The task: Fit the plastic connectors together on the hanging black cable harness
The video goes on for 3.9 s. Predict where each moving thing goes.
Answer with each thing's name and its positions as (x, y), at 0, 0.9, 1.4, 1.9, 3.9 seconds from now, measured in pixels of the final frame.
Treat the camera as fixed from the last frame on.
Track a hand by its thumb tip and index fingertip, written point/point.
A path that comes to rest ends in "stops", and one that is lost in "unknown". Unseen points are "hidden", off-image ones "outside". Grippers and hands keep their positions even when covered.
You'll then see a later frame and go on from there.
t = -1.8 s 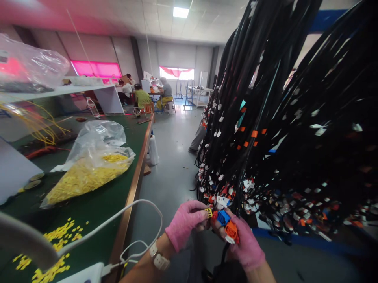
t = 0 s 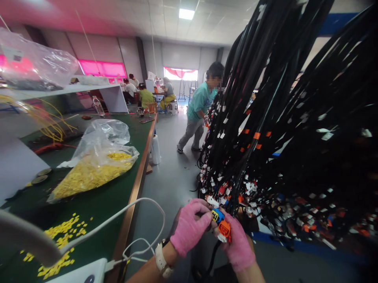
black cable harness with blue and orange connectors: (221, 224) (220, 224) (219, 223) (220, 221) (221, 232)
small yellow plastic clip: (216, 216) (214, 217) (213, 219) (214, 214) (215, 224)
left hand: (208, 215)/(211, 219) (213, 218)/(216, 217) (211, 221)/(212, 224) (211, 215)/(210, 217) (222, 229)/(220, 219)

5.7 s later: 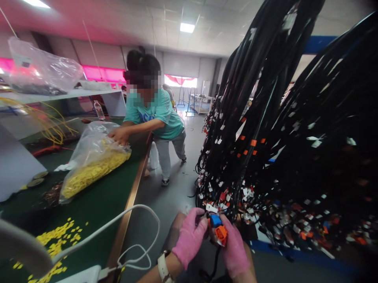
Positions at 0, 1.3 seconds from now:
left hand: (207, 219)/(208, 217) (215, 226)/(214, 237)
right hand: (219, 229)/(217, 216) (223, 237)/(216, 224)

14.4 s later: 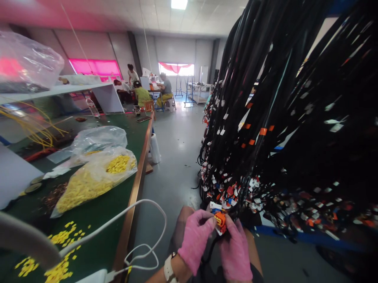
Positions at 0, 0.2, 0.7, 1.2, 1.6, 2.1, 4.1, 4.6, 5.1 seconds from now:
black cable harness with blue and orange connectors: (219, 219) (219, 220) (218, 221) (220, 226) (219, 226) (219, 227) (232, 224) (252, 243) (276, 265)
small yellow plastic clip: hidden hidden hidden hidden hidden hidden (224, 219) (248, 243) (278, 273)
small yellow plastic clip: (218, 220) (219, 221) (216, 222) (220, 223) (219, 225) hidden (241, 226) hidden hidden
left hand: (218, 218)/(217, 222) (220, 220)/(217, 224) (223, 225)/(218, 213) (223, 228)/(219, 224) (219, 227)/(222, 222) (220, 228)/(217, 227) (219, 219)/(231, 220) (219, 222)/(231, 208) (215, 208)/(216, 208)
right hand: (222, 229)/(219, 215) (223, 228)/(219, 214) (223, 232)/(216, 217) (221, 235)/(215, 215) (222, 232)/(215, 216) (220, 236)/(212, 216) (239, 195)/(237, 200) unknown

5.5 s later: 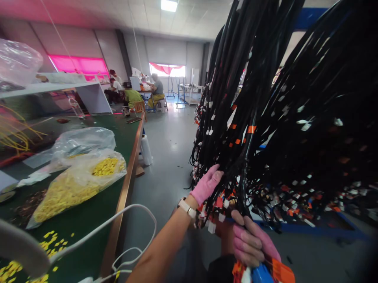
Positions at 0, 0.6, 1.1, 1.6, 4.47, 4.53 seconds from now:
black cable harness with blue and orange connectors: (262, 272) (248, 249) (243, 242) (238, 220) (229, 220) (224, 221)
black cable bunch with white connectors: (216, 211) (218, 235) (217, 233) (220, 221) hidden hidden
left hand: (219, 172)/(222, 168) (213, 186)/(234, 195) (212, 200)/(236, 215) (202, 188)/(229, 196) (230, 229)/(226, 206) (232, 238)/(227, 209)
right hand: (242, 217)/(239, 218) (244, 213)/(246, 216) (230, 193)/(226, 186) (225, 179)/(226, 179) unknown

